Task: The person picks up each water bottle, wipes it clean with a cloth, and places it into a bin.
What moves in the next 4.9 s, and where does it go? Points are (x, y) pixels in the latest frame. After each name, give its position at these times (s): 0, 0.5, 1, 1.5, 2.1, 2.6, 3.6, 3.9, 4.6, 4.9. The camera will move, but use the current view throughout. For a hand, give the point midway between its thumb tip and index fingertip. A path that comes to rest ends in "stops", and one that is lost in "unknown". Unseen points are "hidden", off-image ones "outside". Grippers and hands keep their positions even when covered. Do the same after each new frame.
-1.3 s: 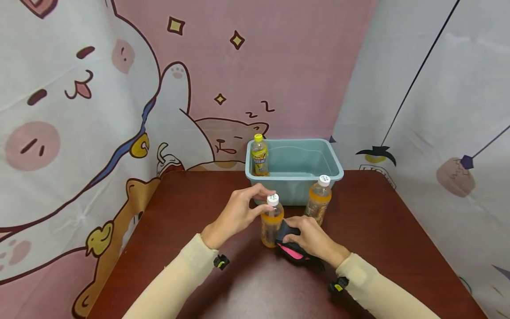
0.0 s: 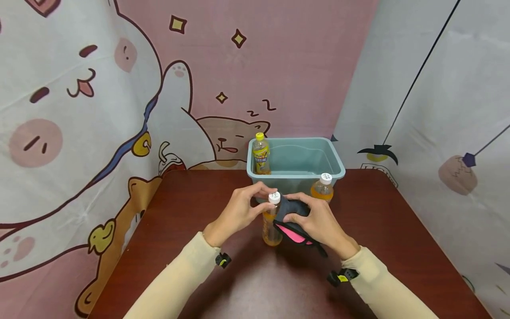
dark gray and pink cloth: (293, 222) (292, 221) (294, 223) (296, 237) (294, 244) (295, 244) (297, 229) (297, 224) stops
right hand: (289, 209) (286, 208) (289, 211) (290, 225) (289, 233) (289, 233) (290, 216) (290, 212) stops

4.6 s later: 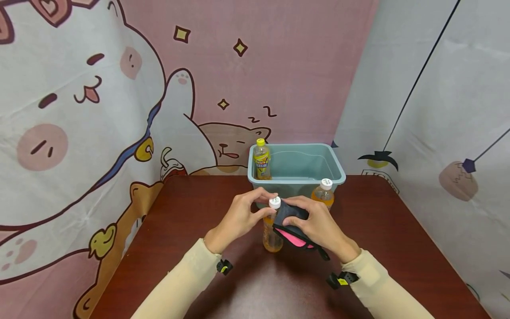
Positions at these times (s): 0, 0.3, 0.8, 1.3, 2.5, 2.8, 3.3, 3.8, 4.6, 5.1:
dark gray and pink cloth: (294, 226) (294, 226) (297, 232) (296, 246) (296, 244) (297, 237) (295, 226) (294, 226) (300, 226) (304, 226)
right hand: (287, 213) (288, 214) (292, 218) (290, 234) (290, 230) (290, 224) (288, 213) (288, 213) (296, 213) (301, 213)

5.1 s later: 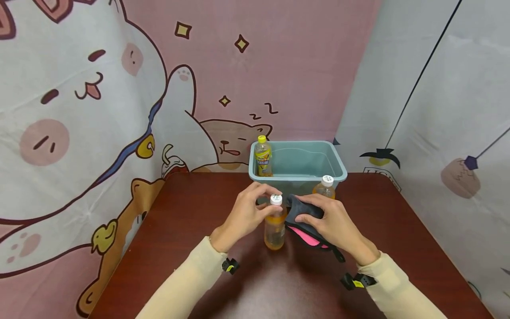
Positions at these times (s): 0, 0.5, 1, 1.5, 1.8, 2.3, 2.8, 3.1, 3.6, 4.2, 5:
dark gray and pink cloth: (305, 223) (301, 224) (294, 221) (294, 225) (296, 229) (294, 246) (295, 250) (294, 249) (296, 236) (294, 225) (294, 225)
right hand: (302, 210) (296, 210) (289, 207) (289, 213) (291, 218) (289, 234) (289, 238) (289, 236) (289, 224) (288, 212) (288, 212)

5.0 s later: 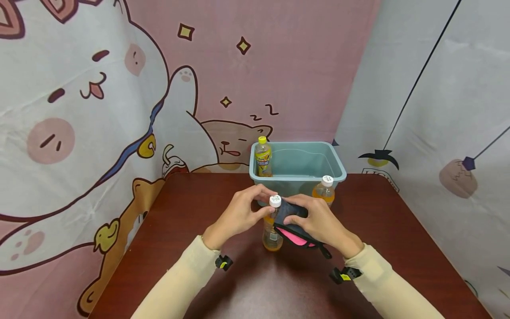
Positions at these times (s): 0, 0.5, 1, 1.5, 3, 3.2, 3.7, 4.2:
dark gray and pink cloth: (294, 224) (295, 227) (297, 232) (294, 244) (296, 238) (297, 233) (294, 225) (293, 225)
right hand: (289, 211) (290, 214) (291, 220) (290, 230) (290, 223) (291, 219) (289, 211) (289, 211)

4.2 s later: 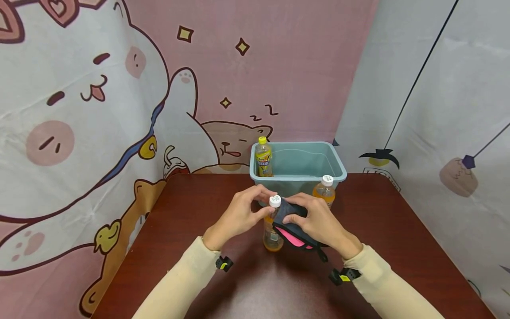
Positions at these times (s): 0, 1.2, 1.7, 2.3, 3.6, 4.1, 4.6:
dark gray and pink cloth: (293, 225) (295, 244) (295, 250) (295, 251) (297, 238) (295, 228) (292, 224)
right hand: (289, 211) (289, 230) (289, 238) (289, 238) (290, 224) (289, 214) (287, 210)

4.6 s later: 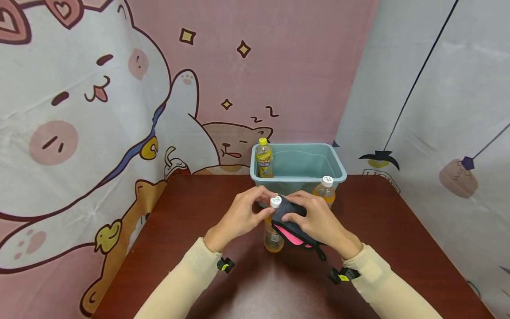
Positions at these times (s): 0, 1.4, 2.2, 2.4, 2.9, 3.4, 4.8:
dark gray and pink cloth: (292, 224) (305, 223) (292, 221) (292, 223) (293, 228) (292, 239) (296, 236)
right hand: (288, 210) (301, 211) (289, 207) (288, 210) (290, 214) (288, 227) (291, 221)

